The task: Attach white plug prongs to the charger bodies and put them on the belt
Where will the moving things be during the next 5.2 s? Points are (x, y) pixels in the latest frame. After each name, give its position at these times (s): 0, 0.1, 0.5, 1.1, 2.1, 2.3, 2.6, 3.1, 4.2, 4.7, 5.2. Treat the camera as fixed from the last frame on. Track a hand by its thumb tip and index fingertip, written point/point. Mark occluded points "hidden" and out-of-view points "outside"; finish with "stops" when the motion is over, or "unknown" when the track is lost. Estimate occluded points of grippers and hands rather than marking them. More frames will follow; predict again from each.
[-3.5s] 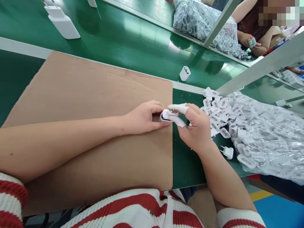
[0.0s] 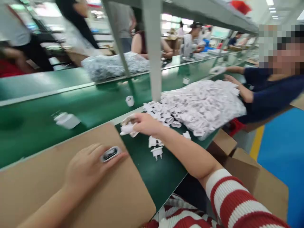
white charger body: (110, 154) (118, 151) (121, 152) (122, 154) (108, 133) (61, 123) (50, 128) (22, 139) stops
white plug prong cap: (126, 129) (122, 132) (96, 148) (83, 166) (88, 135) (52, 122) hidden hidden outside stops
white charger body: (130, 101) (130, 101) (130, 101) (130, 101) (130, 101) (130, 101) (130, 101) (81, 121) (109, 156) (107, 158) (114, 154)
white plug prong cap: hidden hidden hidden hidden (133, 135) (132, 138) (127, 134) (119, 129) (114, 150) (114, 151) (118, 146)
left hand: (122, 154)/(114, 153) (128, 154)/(116, 154) (121, 158)/(122, 152) (122, 158)/(122, 154) (102, 139)/(99, 135) (73, 120)/(67, 124) unknown
right hand: (132, 131)/(123, 129) (129, 132)/(123, 128) (116, 143)/(117, 136) (115, 152)/(112, 154) (129, 138)/(118, 133) (136, 136)/(131, 138) (131, 134)/(127, 132) (125, 135)/(121, 131) (113, 147)/(109, 146) (117, 147)/(117, 150) (118, 148)/(113, 142)

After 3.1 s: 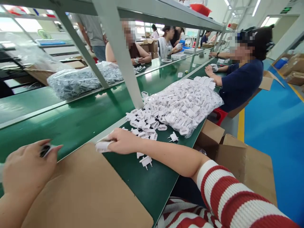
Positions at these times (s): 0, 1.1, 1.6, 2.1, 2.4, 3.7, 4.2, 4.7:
white charger body: (46, 151) (127, 159) (124, 160) (119, 162) (91, 151) outside stops
white plug prong cap: (102, 146) (97, 171) (98, 173) (103, 166) (79, 150) outside stops
white charger body: (144, 95) (144, 95) (144, 95) (144, 95) (144, 95) (106, 142) (132, 152) (136, 153)
white plug prong cap: hidden hidden hidden hidden hidden (114, 135) (101, 159) (96, 174)
left hand: (67, 146)/(64, 137) (106, 175)/(106, 174) (106, 176)/(103, 178) (107, 174)/(106, 173) (87, 158)/(81, 152) (106, 146)/(101, 141) (106, 174)/(106, 168) (104, 176)/(105, 175)
right hand: (107, 152)/(103, 149) (94, 169)/(90, 169) (100, 167)/(101, 171) (101, 168)/(95, 163) (123, 142)/(118, 133) (114, 135)/(104, 134) (100, 165)/(99, 157) (97, 170)/(100, 173)

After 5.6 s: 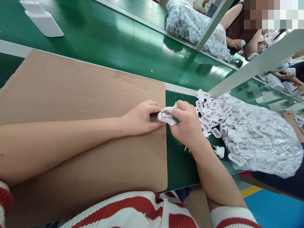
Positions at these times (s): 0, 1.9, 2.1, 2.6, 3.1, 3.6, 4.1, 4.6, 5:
white charger body: (162, 118) hidden hidden hidden hidden (158, 19) stops
white charger body: (241, 94) (241, 94) (241, 94) (241, 94) (241, 94) (241, 94) (192, 76) (168, 120) (161, 120)
white plug prong cap: hidden hidden hidden hidden (192, 103) (202, 99) (203, 103) (175, 114) (164, 116)
right hand: (172, 116)/(172, 122) (174, 106)/(175, 97) (190, 102)/(198, 94) (190, 109)/(192, 102) (191, 104)/(190, 103) (205, 95)/(205, 92) (207, 100)/(204, 94) (176, 116)/(172, 108) (169, 117)/(165, 113)

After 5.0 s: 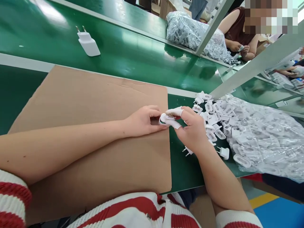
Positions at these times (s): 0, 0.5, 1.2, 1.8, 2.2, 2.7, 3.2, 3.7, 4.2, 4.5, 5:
white charger body: (163, 121) (165, 122) (166, 121) (165, 122) (164, 122) (163, 122) (162, 124) (162, 119) (144, 63) (90, 52) (90, 52)
white plug prong cap: (166, 118) (162, 119) (163, 119) (161, 118) (160, 119) (160, 120) (163, 120) (164, 116) (145, 57) (141, 55) (141, 55)
white charger body: (234, 93) (234, 93) (234, 93) (234, 93) (234, 93) (234, 93) (234, 93) (234, 93) (234, 93) (234, 93) (173, 102)
white plug prong cap: hidden hidden hidden hidden hidden hidden hidden hidden (197, 108) (194, 107) (190, 112)
left hand: (168, 127)/(166, 125) (167, 127)/(164, 126) (168, 127)/(165, 126) (168, 127)/(163, 126) (167, 126)/(162, 127) (168, 127)/(161, 127) (165, 116)/(165, 123) (167, 123)/(165, 118) (148, 69)/(135, 55) (180, 80)/(166, 59) (175, 108)/(175, 102)
right hand: (170, 118)/(167, 115) (170, 119)/(164, 117) (174, 116)/(168, 115) (172, 117)/(166, 114) (170, 118)/(165, 117) (171, 118)/(165, 117) (172, 120)/(168, 118) (186, 111)/(186, 94) (196, 108)/(196, 107) (190, 109)/(197, 104) (192, 116)/(195, 107)

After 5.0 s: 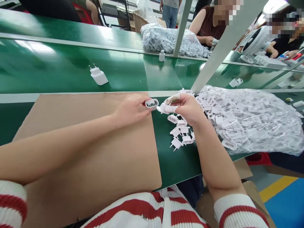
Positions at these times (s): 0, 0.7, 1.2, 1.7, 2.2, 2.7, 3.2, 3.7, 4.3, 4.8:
white charger body: (152, 103) (130, 123) (129, 123) (138, 122) (154, 124) (159, 124) (150, 87) (132, 76) (113, 70) (113, 70)
white plug prong cap: (163, 109) (125, 120) (129, 121) (135, 118) (161, 119) (166, 122) (156, 82) (132, 69) (112, 59) (112, 59)
white plug prong cap: hidden hidden hidden hidden hidden hidden hidden (178, 97) (185, 94) (183, 98)
left hand: (153, 109)/(154, 103) (150, 127)/(150, 124) (150, 127)/(149, 126) (150, 126)/(150, 123) (148, 127)/(144, 125) (149, 124)/(145, 120) (144, 90)/(136, 87) (133, 81)/(123, 74) (141, 84)/(138, 69) (143, 88)/(145, 84)
right hand: (163, 112)/(168, 103) (151, 120)/(146, 118) (154, 121)/(151, 121) (155, 123)/(150, 121) (153, 123)/(148, 118) (158, 110)/(160, 95) (180, 106)/(182, 100) (180, 106)/(174, 103) (188, 96)/(187, 88) (184, 101)/(183, 97)

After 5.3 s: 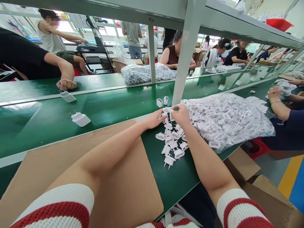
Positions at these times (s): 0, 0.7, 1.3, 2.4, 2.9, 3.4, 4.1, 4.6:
white charger body: (160, 103) (152, 103) (138, 145) (134, 148) (135, 148) (108, 117) (88, 118) (88, 118)
white plug prong cap: (167, 111) (167, 112) (145, 128) (131, 145) (133, 145) (103, 114) (84, 114) (84, 114)
white charger body: (166, 100) (166, 100) (166, 100) (166, 100) (166, 100) (166, 100) (108, 120) (140, 143)
white plug prong cap: hidden hidden hidden hidden hidden (162, 118) (154, 119) (140, 138)
left hand: (167, 115)/(164, 110) (153, 106)/(151, 101) (142, 151)/(140, 133) (141, 149)/(141, 148) (142, 149)/(140, 149) (114, 119)/(108, 116) (123, 116)/(118, 116) (143, 148)/(141, 144)
right hand: (171, 111)/(172, 109) (166, 115)/(163, 104) (150, 131)/(148, 122) (142, 142)/(142, 147) (147, 144)/(142, 147) (161, 123)/(158, 117) (154, 117)/(153, 118) (141, 138)/(139, 134)

